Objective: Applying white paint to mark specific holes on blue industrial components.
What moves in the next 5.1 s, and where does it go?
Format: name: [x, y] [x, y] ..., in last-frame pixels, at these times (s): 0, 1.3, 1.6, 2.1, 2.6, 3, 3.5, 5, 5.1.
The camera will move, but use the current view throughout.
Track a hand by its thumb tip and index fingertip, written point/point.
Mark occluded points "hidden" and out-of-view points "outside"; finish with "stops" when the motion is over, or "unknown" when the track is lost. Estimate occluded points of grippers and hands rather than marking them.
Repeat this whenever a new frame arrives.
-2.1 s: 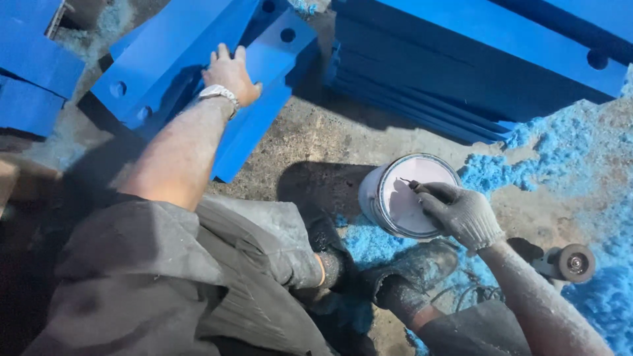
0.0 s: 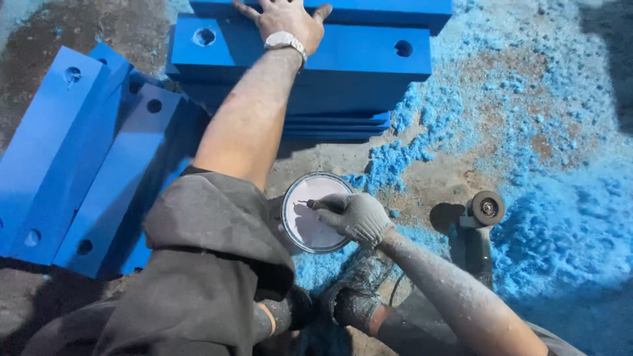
small black-handled deburring tool: [315, 205] [319, 204] [321, 202] [338, 236] [447, 208] [427, 203] [413, 189] [400, 188] [404, 184]
blue plate with two holes: [302, 45] [302, 45] [307, 55] [308, 159] [321, 218] [302, 211] [304, 213] [303, 208] [302, 207]
right hand: [318, 216]/[317, 205] [322, 213]/[324, 204] [322, 210]/[323, 201] [333, 244]/[328, 233] [448, 217]/[447, 205] [430, 212]/[428, 197] [416, 193]/[425, 188] [407, 186]/[426, 186] [410, 184]/[430, 183]

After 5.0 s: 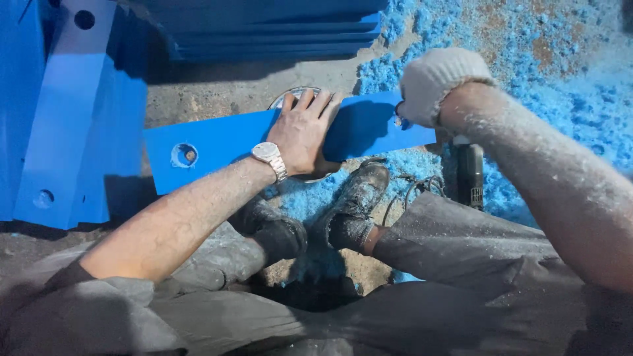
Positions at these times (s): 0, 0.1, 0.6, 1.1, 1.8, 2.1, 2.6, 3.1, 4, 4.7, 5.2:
small black-handled deburring tool: [401, 111] [405, 106] [426, 116] [407, 102] [438, 106] [436, 113] [438, 108] [414, 108] [424, 121] [390, 124] [408, 107]
blue plate with two holes: [292, 136] [291, 136] [292, 135] [292, 136] [297, 146] [317, 139] [291, 130] [283, 134] stops
left hand: [334, 171]/[336, 93] [335, 171]/[336, 92] [334, 167]/[338, 92] [337, 172]/[338, 91] [321, 198]/[358, 132] [322, 209]/[359, 164] [316, 167]/[343, 96] [331, 165]/[341, 88] [330, 168]/[343, 88] [334, 164]/[346, 88] [331, 170]/[345, 92]
right hand: [409, 107]/[429, 106] [412, 105]/[434, 103] [430, 114]/[449, 114] [411, 101]/[434, 105] [450, 114]/[462, 103] [446, 121]/[453, 107] [446, 118]/[449, 102] [416, 113]/[429, 110] [423, 128]/[437, 124] [394, 125]/[417, 120] [409, 107]/[434, 100]

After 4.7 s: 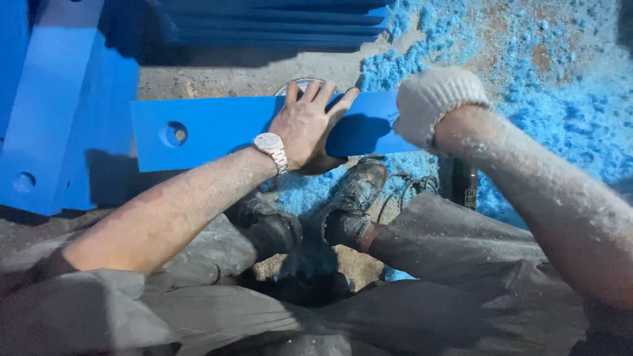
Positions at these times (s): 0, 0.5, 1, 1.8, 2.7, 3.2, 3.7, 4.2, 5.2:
small black-handled deburring tool: [397, 123] [415, 107] [452, 103] [437, 106] [420, 123] [425, 123] [451, 113] [433, 105] [435, 115]
blue plate with two holes: [289, 129] [288, 128] [288, 128] [98, 133] [38, 81] stops
blue plate with two holes: hidden hidden hidden outside outside [294, 14] [284, 101] [296, 119] [298, 116]
left hand: [338, 159]/[355, 84] [335, 166]/[354, 88] [338, 164]/[351, 85] [154, 151]/[120, 74] outside unknown
right hand: [401, 124]/[424, 120] [416, 107]/[440, 101] [455, 109]/[473, 103] [443, 114]/[454, 107] [424, 131]/[428, 123] [432, 130]/[435, 120] [468, 118]/[467, 107] [442, 112]/[440, 99] [438, 121]/[449, 123]

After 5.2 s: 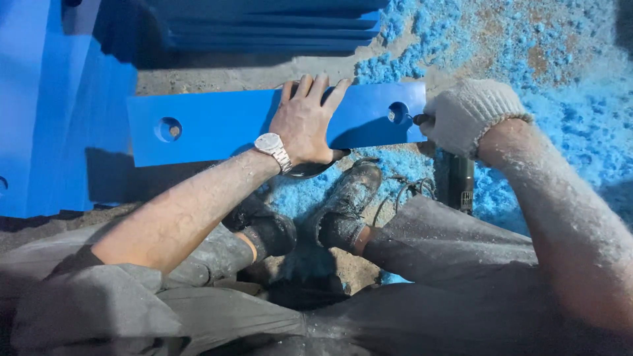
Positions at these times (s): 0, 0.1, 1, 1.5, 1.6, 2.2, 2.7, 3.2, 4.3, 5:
small black-handled deburring tool: [421, 120] [418, 123] [414, 97] [413, 139] [423, 106] [442, 87] [436, 90] [425, 110] [416, 115] [392, 136]
blue plate with two holes: [282, 122] [281, 121] [282, 122] [285, 121] [284, 121] [289, 170] [308, 149] [285, 130] stops
left hand: [326, 154]/[345, 79] [326, 154]/[345, 78] [336, 159]/[347, 78] [337, 158]/[348, 82] [338, 159]/[347, 82] [324, 203]/[339, 158] [347, 140]/[349, 64] [334, 158]/[354, 88] [331, 168]/[347, 92] [334, 160]/[349, 90]
right hand: [424, 126]/[437, 128] [422, 130]/[436, 133] [415, 99]/[437, 88] [425, 134]/[437, 136] [437, 117]/[442, 112] [454, 97]/[463, 84] [444, 103]/[453, 86] [431, 114]/[433, 101] [422, 118]/[430, 119] [413, 140]/[418, 143]

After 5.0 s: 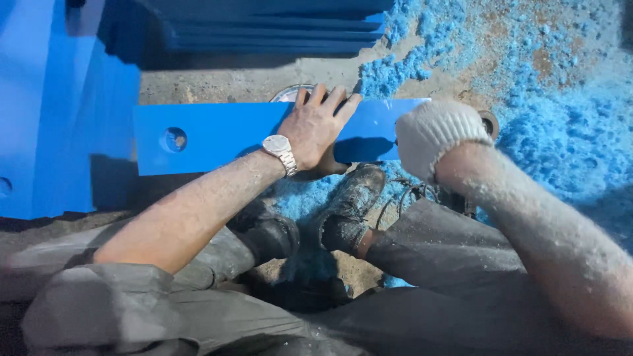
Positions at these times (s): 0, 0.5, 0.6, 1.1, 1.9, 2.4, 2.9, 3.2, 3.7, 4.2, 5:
small black-handled deburring tool: [398, 140] [404, 114] [408, 112] [412, 119] [428, 114] [444, 110] [393, 123] [392, 131] [380, 142] [379, 139] [427, 107]
blue plate with two holes: [287, 134] [286, 134] [287, 133] [288, 132] [288, 133] [292, 138] [117, 127] [30, 109] [7, 63] stops
blue plate with two holes: hidden hidden hidden hidden hidden hidden outside outside outside outside [285, 108]
left hand: [339, 164]/[355, 93] [346, 172]/[353, 92] [348, 171]/[353, 92] [345, 169]/[355, 92] [347, 169]/[355, 90] [322, 175]/[336, 95] [161, 158]/[163, 74] [97, 135]/[58, 69] [228, 21]/outside [275, 24]/outside [295, 150]/[285, 75]
right hand: [419, 144]/[424, 147] [405, 114]/[427, 106] [410, 114]/[434, 106] [413, 120]/[430, 119] [423, 118]/[462, 119] [454, 113]/[464, 110] [406, 129]/[415, 123] [402, 136]/[410, 131] [387, 148]/[392, 142] [385, 146]/[387, 139] [437, 116]/[436, 106]

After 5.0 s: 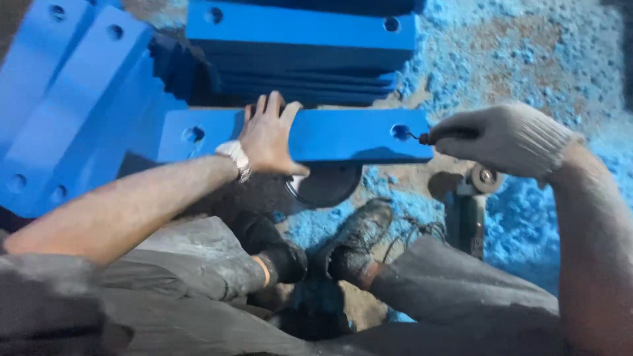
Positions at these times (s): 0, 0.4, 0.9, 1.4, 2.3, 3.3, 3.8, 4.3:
small black-handled deburring tool: [429, 138] [425, 146] [401, 147] [399, 131] [430, 141] [442, 137] [449, 135] [443, 131]
blue plate with two holes: [297, 135] [296, 150] [297, 148] [297, 147] [298, 146] [301, 147] [330, 166] [320, 158]
left hand: [304, 173]/[299, 105] [318, 188]/[317, 115] [328, 165]/[346, 111] [348, 183]/[346, 109] [343, 179]/[347, 112] [338, 164]/[350, 110] [310, 229]/[378, 193] [347, 176]/[347, 109]
right hand: [438, 148]/[439, 138] [429, 156]/[431, 153] [412, 153]/[417, 150] [401, 133]/[409, 125] [429, 142]/[442, 145] [416, 122]/[446, 121] [459, 140]/[472, 126] [454, 143]/[460, 122]

